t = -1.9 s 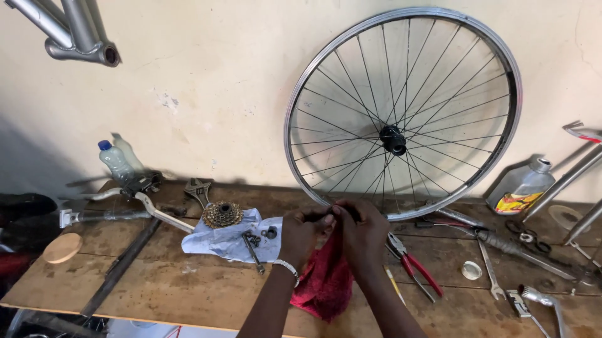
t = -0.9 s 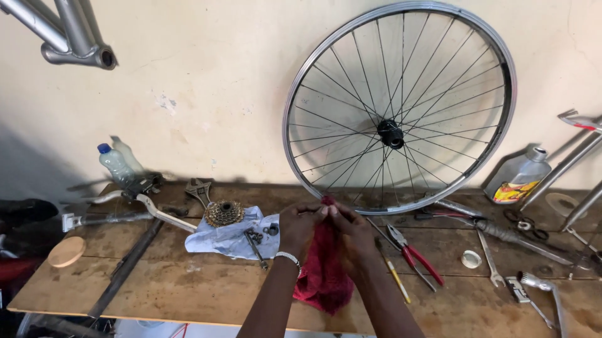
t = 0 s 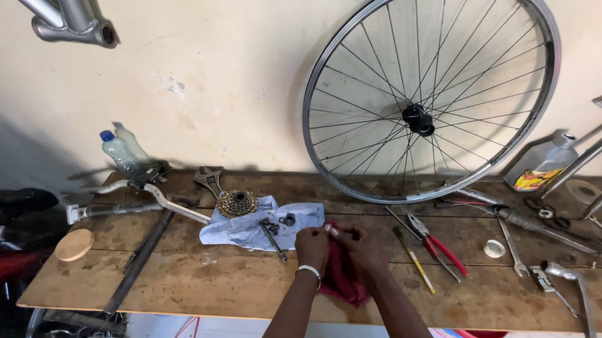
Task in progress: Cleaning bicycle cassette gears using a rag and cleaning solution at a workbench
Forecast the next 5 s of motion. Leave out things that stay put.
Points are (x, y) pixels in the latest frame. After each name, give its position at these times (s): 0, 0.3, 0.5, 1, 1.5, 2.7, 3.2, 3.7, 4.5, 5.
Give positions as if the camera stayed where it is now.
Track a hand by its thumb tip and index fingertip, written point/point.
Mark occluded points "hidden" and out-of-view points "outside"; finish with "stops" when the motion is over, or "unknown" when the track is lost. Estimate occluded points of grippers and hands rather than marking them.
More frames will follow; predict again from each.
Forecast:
small dark hub cone: (325, 229) (315, 230) (315, 232) (306, 229) (306, 229) hidden hidden hidden hidden hidden
black ring-shaped hub nut: (290, 219) (290, 219) (290, 219) (290, 219) (290, 219) (324, 212) (327, 216) (329, 220) (329, 212) (332, 208)
left hand: (328, 226)/(332, 237) (312, 226)/(320, 221) (318, 230)/(319, 229) (294, 219)/(296, 219) (283, 217)/(283, 211) (329, 219)/(332, 203) (335, 206)/(333, 209) (333, 198)/(331, 202) (327, 205)/(331, 206) (334, 198)/(331, 205)
right hand: (331, 230)/(334, 228) (316, 230)/(317, 236) (320, 224)/(320, 233) (333, 228)/(337, 230) (334, 218)/(338, 226) (330, 215)/(331, 214) (338, 217)/(325, 227) (337, 216)/(338, 203) (351, 209)/(360, 212) (331, 206)/(338, 203)

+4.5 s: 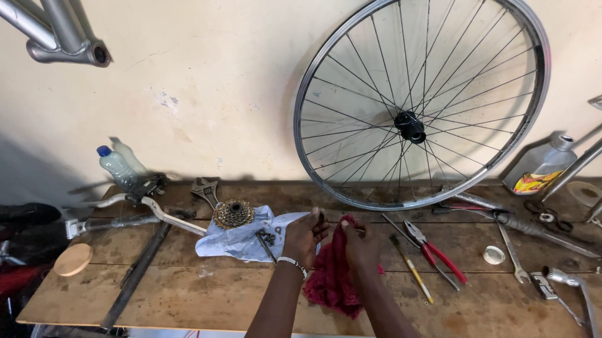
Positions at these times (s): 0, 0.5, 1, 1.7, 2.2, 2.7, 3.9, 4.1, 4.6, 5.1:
red rag: (335, 274) (334, 277) (332, 271) (335, 270) (332, 265) (337, 278) (347, 267) stops
black ring-shaped hub nut: (321, 221) (323, 217) (325, 215) hidden hidden hidden (282, 240) stops
dark metal axle rod: (267, 248) (267, 248) (267, 248) (267, 248) (267, 248) (267, 248) (257, 237) (259, 241) (245, 240) (247, 249)
left hand: (319, 214)/(323, 215) (326, 207)/(324, 214) (322, 198)/(322, 211) (339, 191)/(342, 191) (331, 199)/(333, 206) (329, 218)/(332, 227) (272, 248)/(263, 245) (264, 250)/(256, 244) (249, 251)/(242, 243) (255, 243)/(258, 235)
right hand: (343, 218)/(352, 220) (322, 216)/(329, 212) (336, 215)/(336, 210) (335, 226)/(332, 218) (330, 224)/(346, 193) (326, 226)/(337, 220) (291, 225)/(288, 219) (273, 237)/(273, 233) (279, 243)/(270, 232) (278, 241)/(279, 235)

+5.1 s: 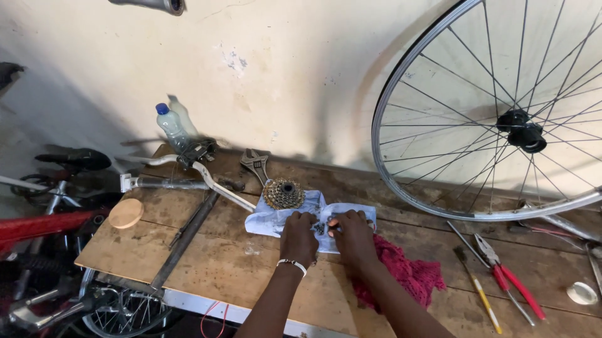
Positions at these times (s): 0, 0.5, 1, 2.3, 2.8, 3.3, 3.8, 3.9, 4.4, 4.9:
bunch of small ball bearings: (320, 228) (320, 228) (320, 228) hidden hidden (315, 224) (302, 222) (300, 221) (301, 224) (304, 223)
left hand: (310, 232)/(313, 224) (304, 223)/(310, 213) (311, 218)/(310, 216) (304, 226)/(310, 224) (302, 217)/(308, 216) (307, 209)/(318, 214) (294, 207)/(308, 206) stops
right hand: (331, 232)/(332, 227) (342, 221)/(340, 219) (334, 222)/(329, 215) (324, 234)/(316, 224) (324, 223)/(323, 221) (323, 216)/(312, 213) (329, 236)/(328, 231) (328, 235)/(329, 230) (331, 228)/(332, 226) (331, 227)/(333, 221)

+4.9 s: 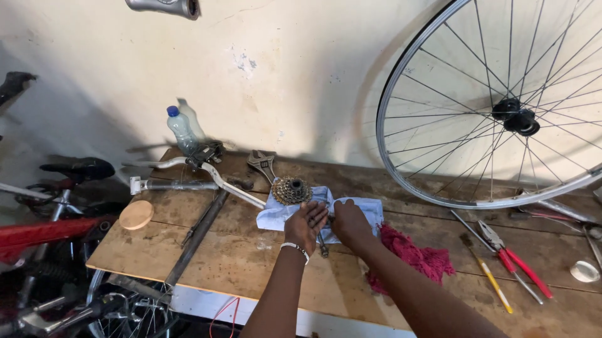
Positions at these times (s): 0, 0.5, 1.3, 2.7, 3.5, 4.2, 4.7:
left hand: (303, 203)/(316, 204) (311, 205)/(324, 207) (307, 205)/(318, 204) (314, 206)/(322, 208) (316, 203)/(321, 204) (304, 206)/(314, 208) (311, 206)/(318, 207)
right hand: (338, 221)/(341, 214) (332, 209)/(330, 203) (340, 225)/(340, 221) (339, 226)/(340, 221) (342, 221)/(343, 221) (348, 227)/(348, 223) (345, 233)/(344, 225)

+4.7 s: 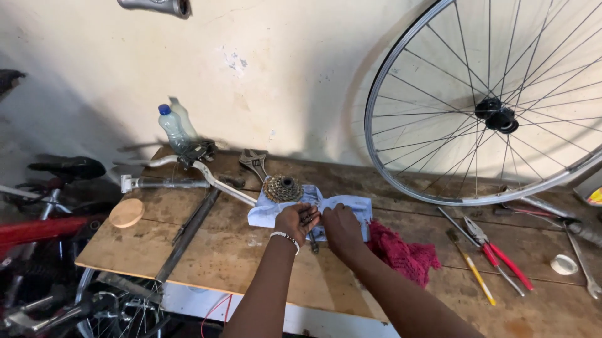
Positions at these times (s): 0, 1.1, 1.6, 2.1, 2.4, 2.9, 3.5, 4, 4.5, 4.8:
black ring-shaped hub nut: hidden (342, 234) (347, 226) (352, 218) hidden hidden hidden hidden hidden hidden
right hand: (337, 231)/(336, 223) (342, 219)/(342, 218) (336, 224)/(340, 217) (354, 207)/(350, 202) (343, 218)/(338, 213) (339, 219)/(339, 215) (340, 223)/(341, 216) (349, 210)/(346, 202) (343, 222)/(343, 216) (345, 225)/(345, 221)

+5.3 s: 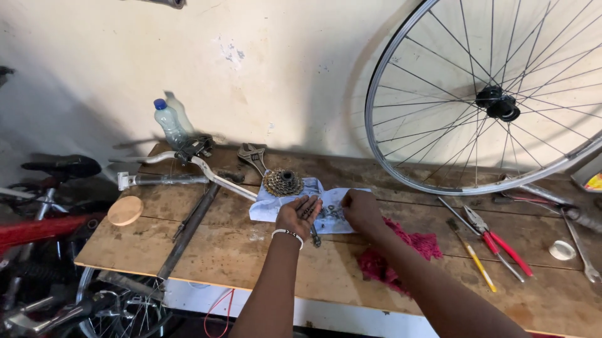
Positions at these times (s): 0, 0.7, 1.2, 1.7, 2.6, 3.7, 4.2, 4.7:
bunch of small ball bearings: (304, 212) (308, 213) (307, 216) (324, 231) (325, 233) (322, 235) (328, 223) (310, 223)
left hand: (297, 200)/(308, 197) (301, 201)/(312, 199) (300, 204)/(311, 201) (319, 216)/(325, 213) (311, 223)/(322, 216) (313, 223)/(318, 221) (321, 212)/(331, 212) (302, 213)/(309, 211)
right hand: (347, 208)/(345, 204) (342, 221)/(335, 218) (339, 223)/(337, 215) (347, 225)/(346, 213) (343, 216)/(350, 210) (338, 223)/(347, 216) (348, 206)/(342, 201) (348, 231)/(345, 222)

